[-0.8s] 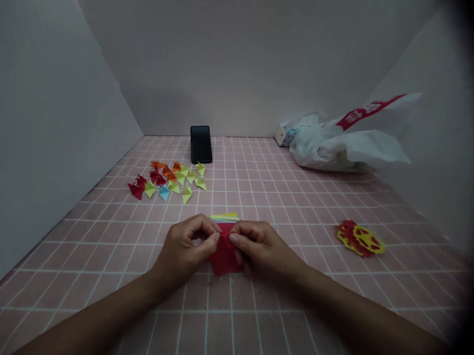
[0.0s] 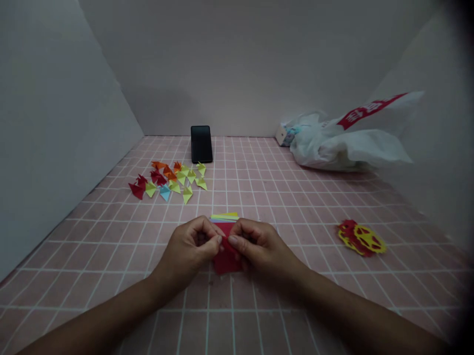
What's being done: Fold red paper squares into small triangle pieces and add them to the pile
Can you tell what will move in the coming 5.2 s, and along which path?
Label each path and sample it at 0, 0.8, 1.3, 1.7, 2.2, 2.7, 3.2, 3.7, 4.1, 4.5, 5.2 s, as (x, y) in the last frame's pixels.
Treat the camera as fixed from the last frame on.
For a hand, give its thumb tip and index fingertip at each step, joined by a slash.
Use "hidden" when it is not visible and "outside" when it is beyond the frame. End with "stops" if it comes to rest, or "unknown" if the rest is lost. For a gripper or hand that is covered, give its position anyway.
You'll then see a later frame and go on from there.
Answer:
red origami paper piece: (226, 240) (227, 236) (227, 233) (227, 234) (229, 232) (228, 226) (227, 231) (229, 234) (231, 234) (228, 235) (226, 235)
left hand: (220, 238)/(214, 246) (223, 235)/(220, 228) (224, 234)/(220, 248) (227, 234)/(220, 250) (225, 229)/(219, 241) (229, 230)/(222, 239) (226, 230)/(221, 239) (230, 231)/(225, 243) (228, 239)/(228, 238) (226, 240)/(223, 236) (220, 238)/(221, 235)
right hand: (227, 237)/(237, 251) (229, 228)/(234, 244) (231, 227)/(236, 240) (230, 230)/(234, 241) (235, 219)/(239, 231) (231, 229)/(231, 235) (230, 231)/(232, 240) (230, 232)/(230, 237) (228, 237)/(236, 245) (228, 241)/(231, 241) (236, 241)/(228, 248)

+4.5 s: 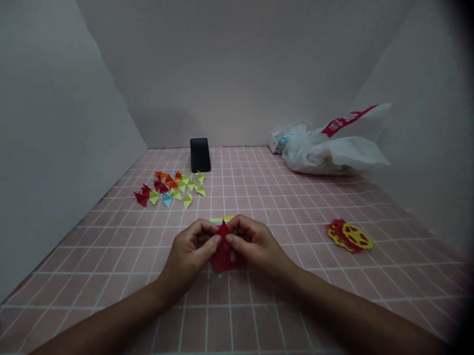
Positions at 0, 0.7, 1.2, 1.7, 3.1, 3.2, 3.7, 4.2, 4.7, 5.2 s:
right hand: (223, 238)/(227, 238) (231, 238)/(224, 244) (226, 237)/(225, 236) (226, 237)/(227, 245) (227, 238)/(230, 243) (224, 235)/(227, 243) (224, 233)/(225, 237) (227, 240)/(231, 247) (226, 239)/(227, 237) (230, 241)/(229, 246)

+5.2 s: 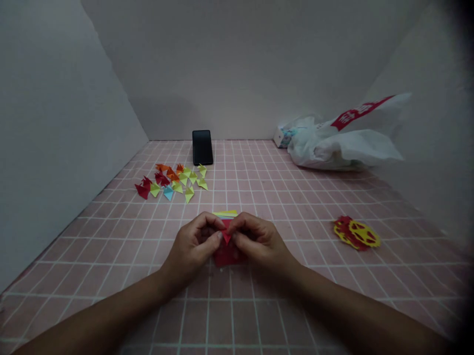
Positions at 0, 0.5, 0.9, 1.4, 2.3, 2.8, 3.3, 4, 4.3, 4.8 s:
red origami paper piece: (227, 233) (225, 230) (225, 230) (227, 227) (227, 227) (221, 223) (224, 222) (225, 226) stops
left hand: (224, 234)/(223, 230) (218, 228)/(218, 227) (218, 230)/(220, 231) (224, 232)/(225, 231) (226, 232)/(228, 232) (220, 217)/(215, 228) (225, 221)/(219, 230) (230, 228)/(224, 231) (229, 232)/(225, 235) (228, 232)/(228, 245)
right hand: (232, 236)/(232, 240) (231, 224)/(229, 228) (228, 231)/(229, 239) (233, 229)/(234, 239) (229, 229)/(229, 240) (224, 236)/(224, 230) (226, 229)/(227, 226) (228, 227)/(232, 231) (230, 228)/(232, 231) (230, 229)/(234, 236)

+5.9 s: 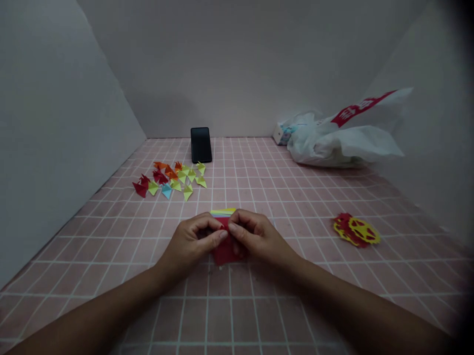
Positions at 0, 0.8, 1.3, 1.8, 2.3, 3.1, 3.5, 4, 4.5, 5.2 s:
left hand: (226, 231)/(227, 238) (231, 237)/(226, 242) (229, 234)/(223, 241) (228, 229)/(221, 236) (224, 223)/(218, 236) (221, 229)/(225, 235) (219, 225)/(220, 231) (227, 225)/(223, 233) (227, 224)/(220, 226) (230, 231)/(224, 227)
right hand: (226, 225)/(234, 235) (222, 232)/(233, 243) (226, 227)/(236, 240) (228, 222)/(233, 231) (235, 224)/(228, 224) (238, 229)/(238, 235) (232, 224)/(235, 227) (224, 228)/(227, 227) (224, 228)/(229, 230) (228, 231)/(231, 235)

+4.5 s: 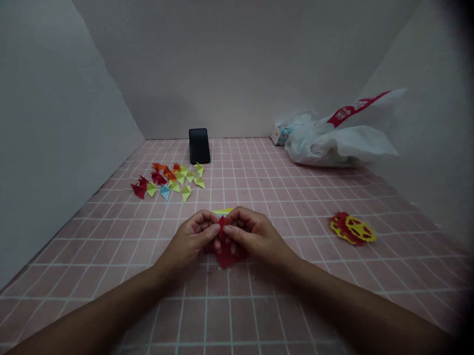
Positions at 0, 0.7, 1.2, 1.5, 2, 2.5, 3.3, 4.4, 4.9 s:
left hand: (225, 225)/(218, 226) (227, 231)/(222, 227) (221, 229)/(221, 233) (224, 231)/(224, 228) (219, 229)/(221, 230) (220, 232)/(221, 231) (219, 233)/(224, 232) (222, 227)/(219, 230) (224, 229)/(218, 231)

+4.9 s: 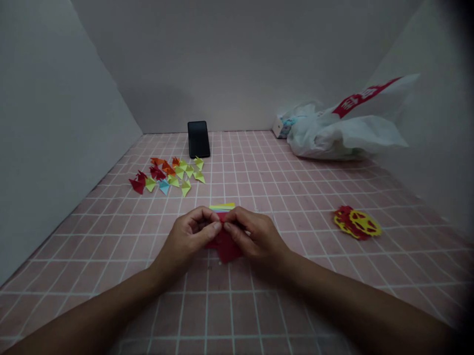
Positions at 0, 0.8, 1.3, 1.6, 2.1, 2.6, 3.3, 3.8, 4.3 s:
right hand: (226, 224)/(228, 233) (226, 228)/(219, 232) (227, 224)/(225, 232) stops

